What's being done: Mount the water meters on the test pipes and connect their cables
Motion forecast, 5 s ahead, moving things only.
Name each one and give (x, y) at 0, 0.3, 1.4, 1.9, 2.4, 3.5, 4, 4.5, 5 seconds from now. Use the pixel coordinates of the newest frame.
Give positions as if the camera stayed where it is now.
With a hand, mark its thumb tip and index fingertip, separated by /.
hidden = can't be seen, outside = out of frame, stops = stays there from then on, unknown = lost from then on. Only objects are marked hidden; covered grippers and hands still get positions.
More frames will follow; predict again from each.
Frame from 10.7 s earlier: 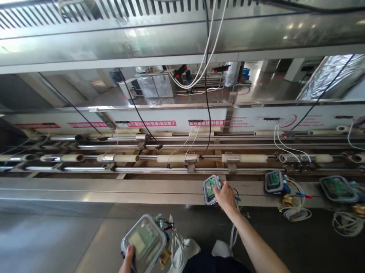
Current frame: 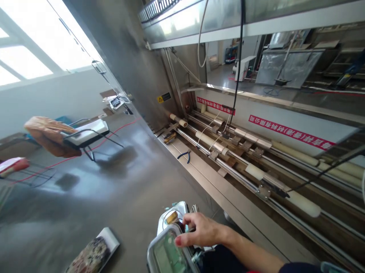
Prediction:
water meter with clear lid and cables: (169, 253) (191, 204) (218, 186) stops
water meter with clear lid and cables: hidden (167, 194) (151, 145) (162, 136) (170, 129) (186, 123) stops
cream test pipe with steel clamp: (212, 144) (212, 144) (212, 144) (212, 144) (212, 144) (212, 144) (208, 144) (205, 137) (205, 137)
right hand: (178, 247)/(184, 236) (196, 190)/(198, 194) (219, 170)/(223, 174) unknown

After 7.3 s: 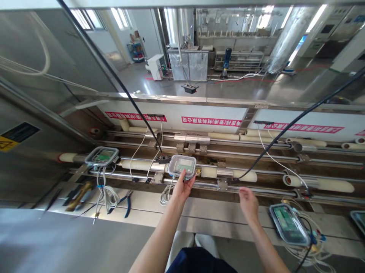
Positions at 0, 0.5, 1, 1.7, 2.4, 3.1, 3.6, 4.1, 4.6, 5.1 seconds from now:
water meter with clear lid and cables: (289, 224) (289, 224) (289, 224) (289, 224) (278, 182) (272, 169) (272, 169) (272, 170) (273, 170) (274, 167)
water meter with clear lid and cables: (182, 166) (183, 165) (184, 165) (178, 160) stops
cream test pipe with steel clamp: (318, 183) (318, 183) (318, 183) (318, 183) (318, 183) (318, 183) (318, 183) (301, 178) (303, 177) (307, 174)
left hand: (186, 171)/(188, 171) (186, 170)/(188, 170) (187, 171)/(189, 171) (227, 222)/(226, 217) (296, 235)/(292, 236) (288, 200)/(282, 197) (279, 175)/(283, 176) (278, 175)/(279, 175) (280, 177)/(281, 176) (296, 214)/(289, 208)
right hand: (239, 189)/(239, 187) (253, 184)/(252, 175) (250, 185)/(250, 175) (297, 197)/(298, 205) (294, 181)/(286, 183) (285, 173)/(278, 174) (287, 181)/(282, 179) (342, 177)/(337, 182) (337, 179)/(334, 180) outside

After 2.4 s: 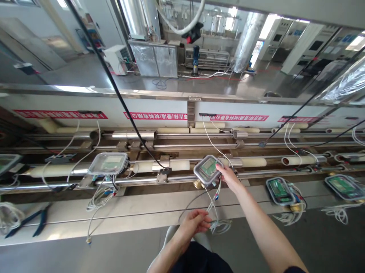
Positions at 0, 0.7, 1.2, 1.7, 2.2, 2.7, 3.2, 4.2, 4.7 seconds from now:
water meter with clear lid and cables: (280, 190) (280, 190) (280, 190) (280, 190) (280, 190) (280, 190) (276, 187) (271, 152) (268, 154)
water meter with clear lid and cables: (208, 169) (204, 158) (202, 158) (202, 158) (203, 159) (203, 155) stops
cream test pipe with steel clamp: (242, 162) (242, 162) (242, 162) (235, 162) (235, 162) (236, 158) stops
left hand: (206, 213)/(207, 215) (207, 184)/(206, 182) (207, 163)/(211, 163) (206, 163)/(208, 163) (208, 164)/(210, 163) (218, 194)/(214, 190) (274, 203)/(267, 199) (285, 174)/(282, 174) (278, 157)/(282, 158)
right hand: (216, 166)/(215, 169) (211, 160)/(211, 161) (212, 166)/(212, 165) (260, 157)/(259, 161) (256, 159)/(257, 161) (282, 169)/(284, 173) (279, 177)/(286, 179) (287, 155)/(281, 158) (282, 158)/(280, 160)

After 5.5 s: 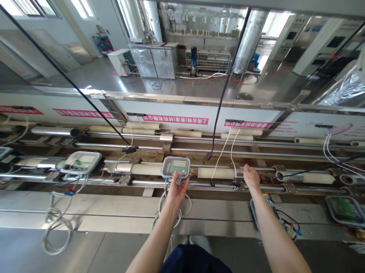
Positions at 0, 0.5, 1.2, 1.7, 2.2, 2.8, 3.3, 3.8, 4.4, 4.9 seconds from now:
water meter with clear lid and cables: (259, 212) (259, 212) (259, 212) (259, 212) (259, 212) (259, 212) (259, 212) (259, 212) (259, 212) (263, 196)
left hand: (177, 173)/(180, 172) (177, 174)/(180, 172) (177, 174)/(180, 171) (176, 173)/(180, 171) (176, 174)/(181, 172) (194, 197)/(189, 192) (202, 191)/(197, 185) (212, 191)/(209, 185) (224, 215)/(221, 207) (262, 229)/(264, 229)
right hand: (245, 165)/(246, 169) (242, 167)/(244, 168) (234, 187)/(235, 189) (224, 189)/(221, 189) (220, 187)/(222, 182) (242, 178)/(244, 178) (243, 179)/(244, 178) (244, 179)/(242, 176) (269, 189)/(272, 201) (271, 188)/(271, 192)

